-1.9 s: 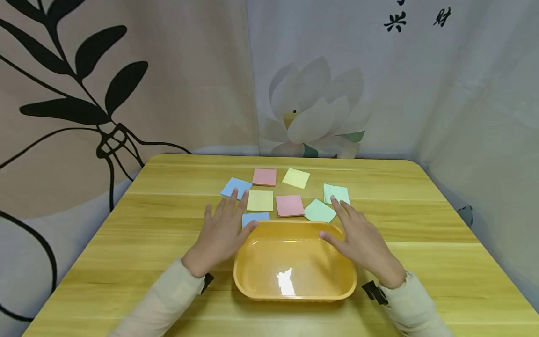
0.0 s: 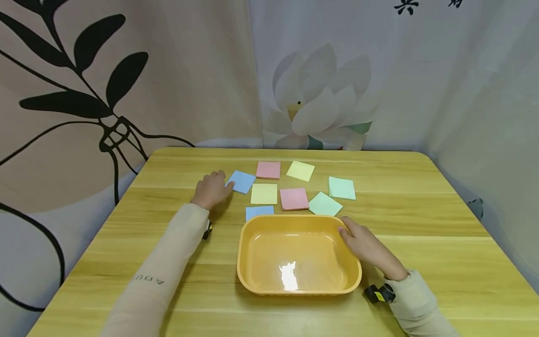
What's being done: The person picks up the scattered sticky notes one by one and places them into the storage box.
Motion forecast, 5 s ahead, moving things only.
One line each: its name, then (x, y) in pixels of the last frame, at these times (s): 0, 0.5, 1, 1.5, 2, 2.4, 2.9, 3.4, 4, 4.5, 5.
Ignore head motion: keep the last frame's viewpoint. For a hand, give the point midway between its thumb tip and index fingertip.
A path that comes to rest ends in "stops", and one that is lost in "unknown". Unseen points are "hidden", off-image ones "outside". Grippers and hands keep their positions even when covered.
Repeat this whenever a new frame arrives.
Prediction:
blue sticky note pad: (242, 182) (242, 182) (241, 182) (242, 182) (242, 181) (241, 180) (239, 180) (234, 175) (256, 185) (272, 213) (280, 236)
left hand: (224, 181) (224, 186) (225, 187) (225, 186) (225, 187) (225, 186) (223, 179) (219, 170) (239, 176) (259, 200) (267, 223)

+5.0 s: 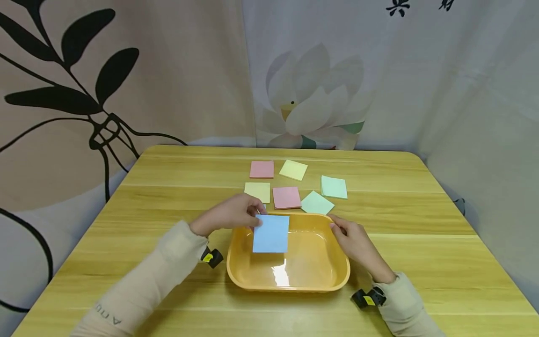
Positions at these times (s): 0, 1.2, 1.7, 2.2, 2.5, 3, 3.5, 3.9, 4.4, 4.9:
blue sticky note pad: (271, 234) (268, 259) stops
left hand: (259, 221) (255, 246) (252, 245) (251, 246) (250, 246) (257, 245) (260, 215) (249, 198) (245, 192) (246, 189)

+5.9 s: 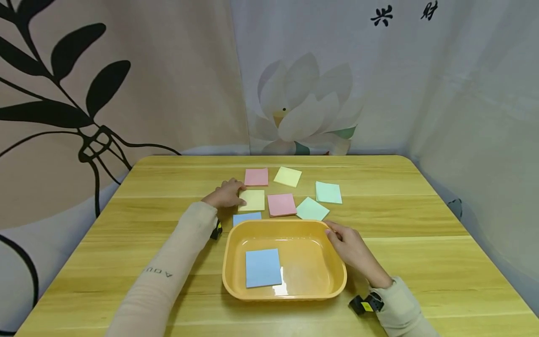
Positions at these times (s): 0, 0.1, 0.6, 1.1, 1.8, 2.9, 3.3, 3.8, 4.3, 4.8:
yellow sticky note pad: (252, 200) (251, 199) (251, 199) (250, 197) (249, 196) (250, 190) (250, 188) (255, 191) (259, 197) (263, 214)
left hand: (242, 196) (242, 196) (241, 195) (241, 195) (238, 194) (239, 179) (239, 177) (244, 178) (248, 185) (252, 201)

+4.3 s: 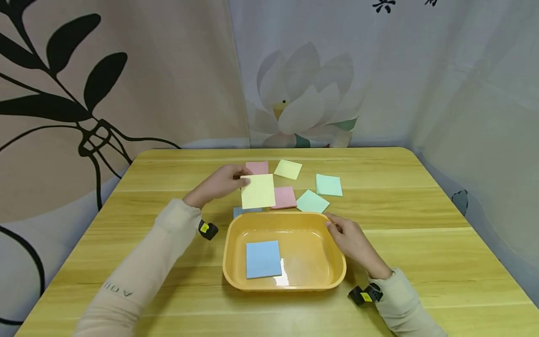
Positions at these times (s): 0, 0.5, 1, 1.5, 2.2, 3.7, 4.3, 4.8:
yellow sticky note pad: (258, 191) (262, 208) (266, 229) (268, 250) (265, 260) stops
left hand: (247, 179) (251, 195) (254, 216) (257, 235) (257, 244) (258, 242) (248, 208) (237, 199)

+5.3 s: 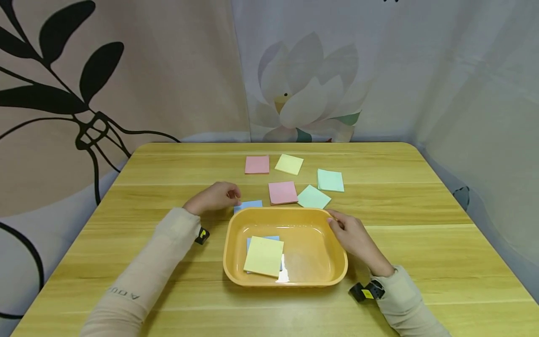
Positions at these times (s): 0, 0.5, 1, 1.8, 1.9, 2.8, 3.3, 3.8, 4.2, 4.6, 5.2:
blue sticky note pad: (248, 206) (248, 206) (248, 205) (247, 204) (246, 204) (246, 204) (244, 204) (244, 203) (243, 203) (243, 200) (244, 189)
left hand: (236, 200) (239, 204) (238, 206) (238, 205) (238, 205) (238, 205) (236, 205) (237, 201) (237, 197) (236, 188) (236, 174)

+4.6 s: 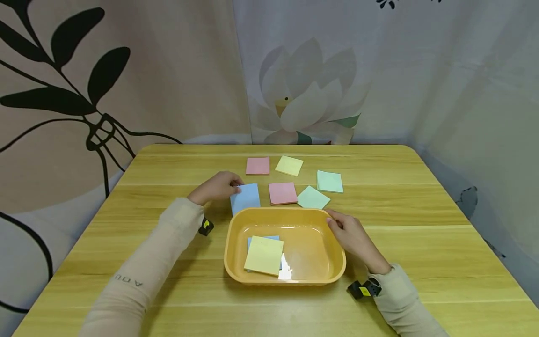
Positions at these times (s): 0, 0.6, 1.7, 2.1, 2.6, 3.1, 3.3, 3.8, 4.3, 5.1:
blue sticky note pad: (245, 198) (246, 186) (257, 192) (263, 210) (265, 233) (264, 243) (265, 244) (265, 249) stops
left hand: (238, 188) (237, 175) (247, 179) (255, 196) (259, 219) (260, 229) (261, 230) (261, 235) stops

